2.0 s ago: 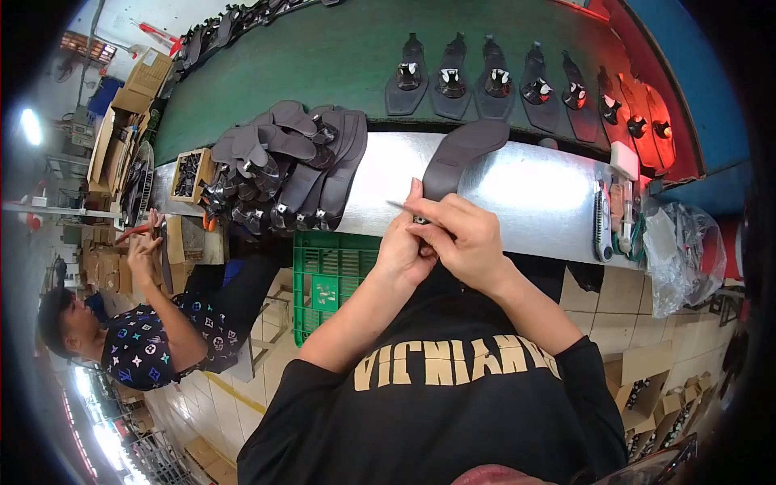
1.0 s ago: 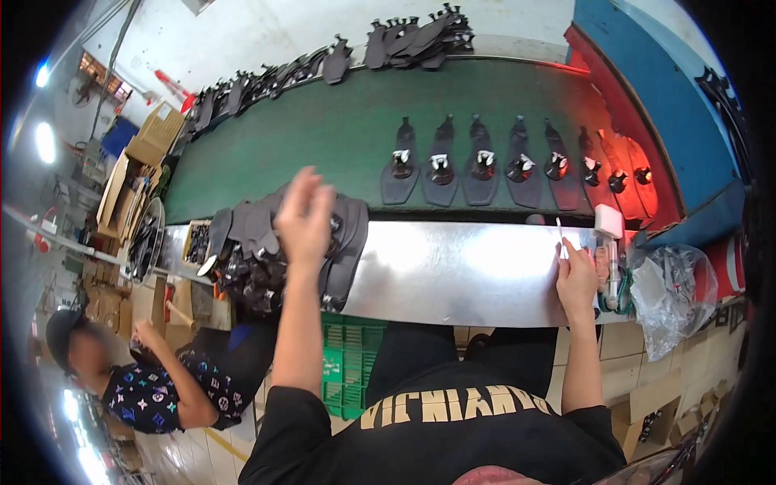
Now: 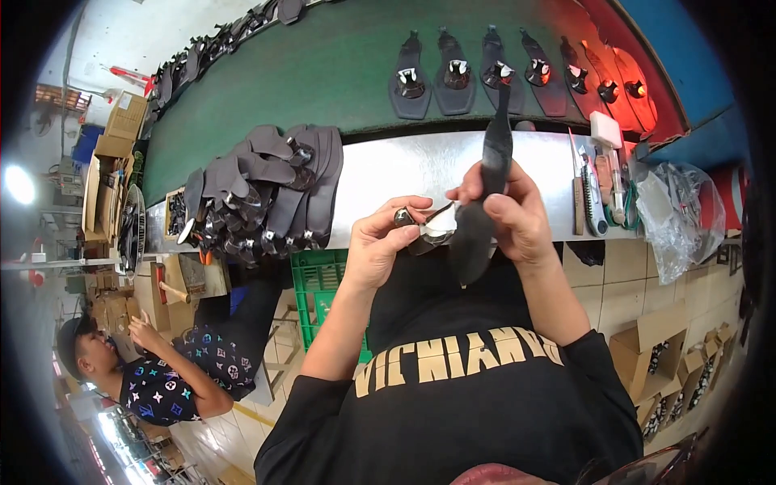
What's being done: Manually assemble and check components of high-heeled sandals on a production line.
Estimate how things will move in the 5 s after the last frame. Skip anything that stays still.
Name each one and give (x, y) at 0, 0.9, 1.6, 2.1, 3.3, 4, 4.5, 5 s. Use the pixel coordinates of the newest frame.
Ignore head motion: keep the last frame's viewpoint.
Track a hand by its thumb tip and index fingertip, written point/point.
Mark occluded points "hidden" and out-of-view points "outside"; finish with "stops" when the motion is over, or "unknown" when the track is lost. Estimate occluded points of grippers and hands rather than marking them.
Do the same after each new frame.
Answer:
black sandal sole with heel: (478, 212) (456, 260) (462, 260) (456, 267) (464, 275) (465, 272) (462, 278) (459, 278)
left hand: (415, 230)/(423, 216) (410, 261)/(412, 232) (399, 252)/(400, 225) (410, 269)/(408, 240) (410, 281)/(420, 252) (415, 271)/(421, 249) (411, 281)/(417, 256) (407, 286)/(418, 264)
right hand: (484, 204)/(501, 197) (466, 285)/(457, 245) (474, 283)/(465, 244) (465, 291)/(458, 251) (467, 290)/(456, 254) (469, 291)/(453, 258) stops

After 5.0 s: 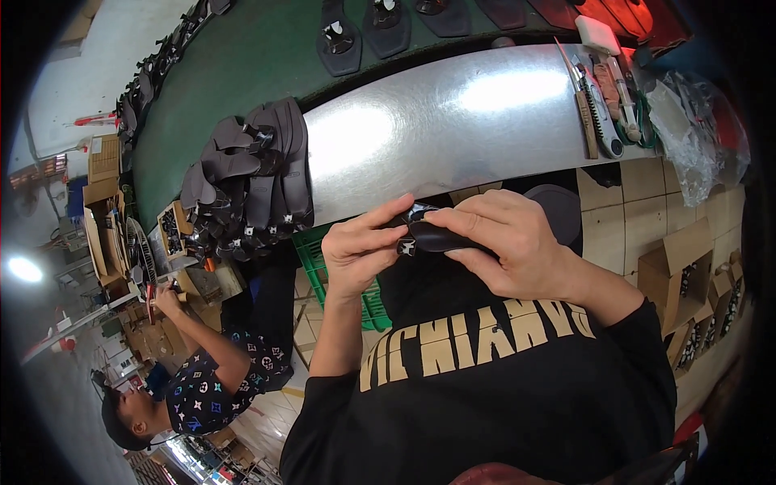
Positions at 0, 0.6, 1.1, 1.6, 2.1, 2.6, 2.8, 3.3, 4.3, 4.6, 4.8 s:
thin metal file with wooden handle: (583, 102) (583, 102) (583, 102) (583, 102) (583, 102) (583, 102) (583, 102) (583, 102) (532, 106) (421, 210) (419, 213)
black sandal sole with heel: (453, 235) (452, 227) (445, 225) (450, 229) (445, 219) (443, 226) (444, 229) (447, 232) (394, 136) (408, 116) (406, 124)
left hand: (398, 253)/(402, 227) (406, 237)/(413, 213) (406, 229)/(414, 198) (410, 226)/(413, 196) (402, 223)/(401, 190) (397, 211)/(419, 197) (405, 214)/(429, 205) (420, 222)/(428, 216) (364, 193)/(371, 181) (374, 176)/(387, 171) (369, 180)/(383, 175)
right hand: (463, 251)/(440, 217) (456, 244)/(437, 203) (456, 238)/(445, 229) (452, 253)/(446, 237) (445, 243)/(444, 231) (453, 229)/(457, 218) (450, 231)/(460, 224) (447, 227)/(457, 219) (548, 115)/(537, 88) (445, 218)/(419, 171) (436, 223)/(411, 176)

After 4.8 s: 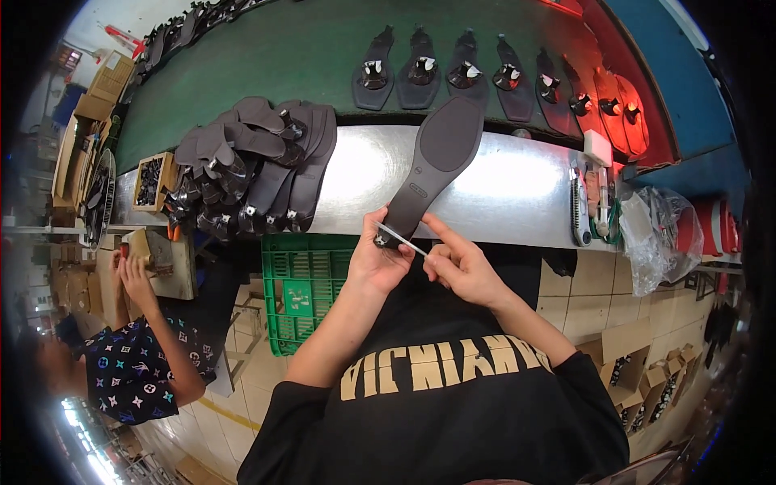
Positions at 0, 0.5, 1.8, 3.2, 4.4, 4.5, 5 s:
thin metal file with wooden handle: (418, 250) (438, 224) (404, 242) (551, 166) (573, 192) stops
black sandal sole with heel: (430, 172) (438, 183) (337, 179) hidden hidden hidden hidden
black sandal sole with heel: (373, 73) (373, 73) (373, 73) (360, 75) (446, 236) stops
left hand: (381, 208)/(394, 208) (385, 212)/(399, 211) (366, 198)/(384, 225) (364, 76)/(338, 69) (397, 232)/(398, 198) (399, 235)/(401, 200) (404, 240)/(405, 203)
right hand: (434, 262)/(424, 216) (446, 239)/(429, 223) (425, 254)/(427, 253) (556, 194)/(557, 173) (458, 262)/(461, 212) (459, 262)/(458, 221) (460, 264)/(457, 224)

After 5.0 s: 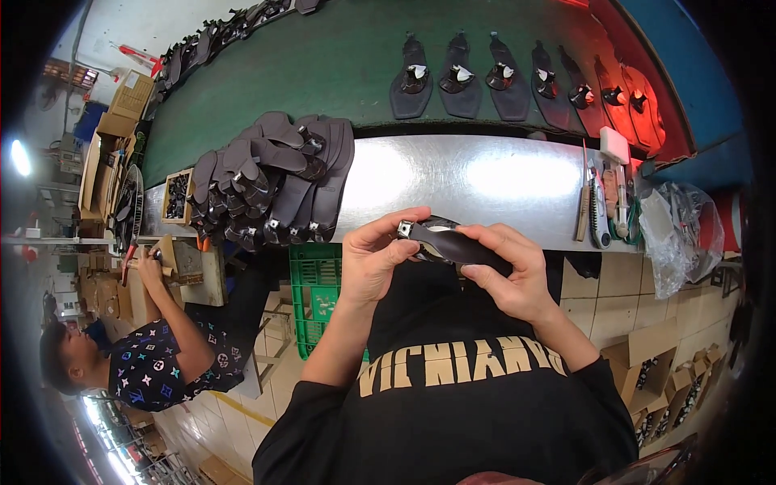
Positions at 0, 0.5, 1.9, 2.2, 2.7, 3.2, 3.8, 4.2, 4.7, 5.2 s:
thin metal file with wooden handle: (584, 194) (584, 194) (584, 194) (584, 194) (584, 194) (584, 194) (550, 202) (530, 206) (453, 230) (454, 254)
black sandal sole with heel: (463, 246) (463, 253) (461, 257) (462, 253) (459, 258) (459, 267) (429, 172) (436, 184) (464, 184) (478, 218)
left hand: (414, 247)/(415, 212) (417, 261)/(422, 228) (426, 249)/(435, 220) (424, 246)/(433, 217) (420, 234)/(438, 231) (435, 255)/(442, 250) (353, 213)/(357, 195) (391, 214)/(404, 211) (409, 215)/(422, 218) (358, 217)/(411, 229)
right hand: (469, 270)/(464, 231) (472, 269)/(460, 232) (453, 278)/(455, 258) (454, 273)/(458, 258) (463, 261)/(473, 253) (459, 264)/(468, 257) (580, 170)/(588, 149) (525, 216)/(517, 196) (466, 246)/(452, 228) (456, 258)/(434, 242)

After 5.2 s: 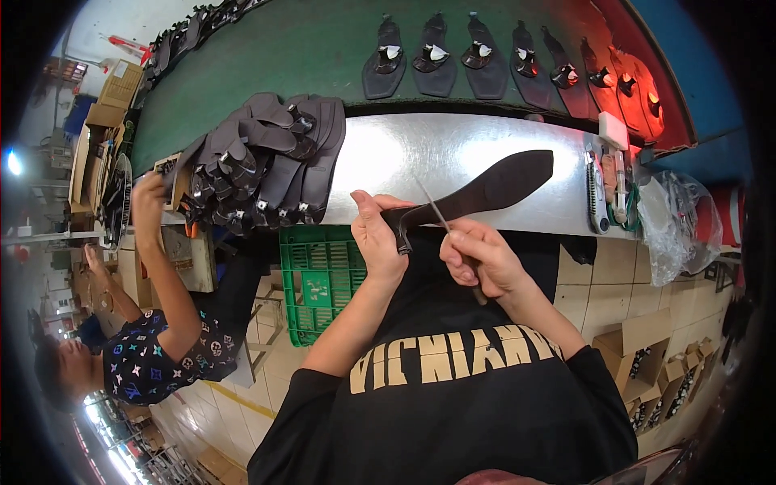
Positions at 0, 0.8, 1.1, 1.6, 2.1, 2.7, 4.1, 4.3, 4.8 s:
thin metal file with wooden handle: (451, 235) (413, 229) (400, 240) (505, 165) (562, 153) (577, 169) stops
black sandal sole with heel: (475, 198) (391, 129) (281, 82) hidden hidden hidden hidden hidden hidden
black sandal sole with heel: (384, 59) (384, 59) (384, 59) (384, 59) (378, 58) (477, 188) (457, 241) stops
left hand: (349, 197)/(405, 210) (351, 183)/(390, 189) (238, 166)/(267, 152) (165, 206)/(169, 199) (384, 64)/(367, 55) (415, 213)/(422, 194) (405, 242)/(411, 210) (403, 250)/(417, 224) (408, 237)/(424, 203)
right hand: (452, 239)/(429, 223) (430, 243)/(429, 241) (423, 250)/(418, 251) (518, 181)/(512, 179) (565, 174)/(567, 152) (508, 170)/(481, 150) (458, 253)/(451, 215) (457, 257)/(448, 219) (453, 251)/(447, 227)

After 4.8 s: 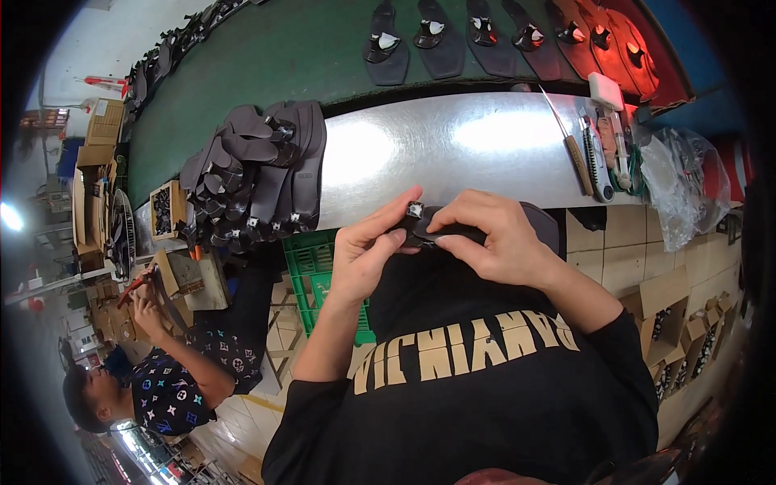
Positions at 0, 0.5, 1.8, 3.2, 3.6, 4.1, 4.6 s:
thin metal file with wooden handle: (570, 142) (570, 142) (570, 142) (445, 203) (452, 219) (399, 260) (394, 249)
black sandal sole with heel: (455, 228) (450, 233) (453, 238) (435, 161) (454, 169) (405, 130) (334, 151)
left hand: (401, 234)/(412, 198) (406, 232)/(412, 199) (423, 233)/(433, 225) (386, 183)/(409, 188) (331, 207)/(390, 204) (311, 188)/(358, 196) (325, 177)/(361, 187)
right hand: (448, 244)/(438, 221) (445, 263)/(441, 242) (455, 240)/(459, 229) (455, 221)/(436, 195) (451, 219)/(429, 212) (425, 264)/(413, 262) (416, 258)/(414, 254)

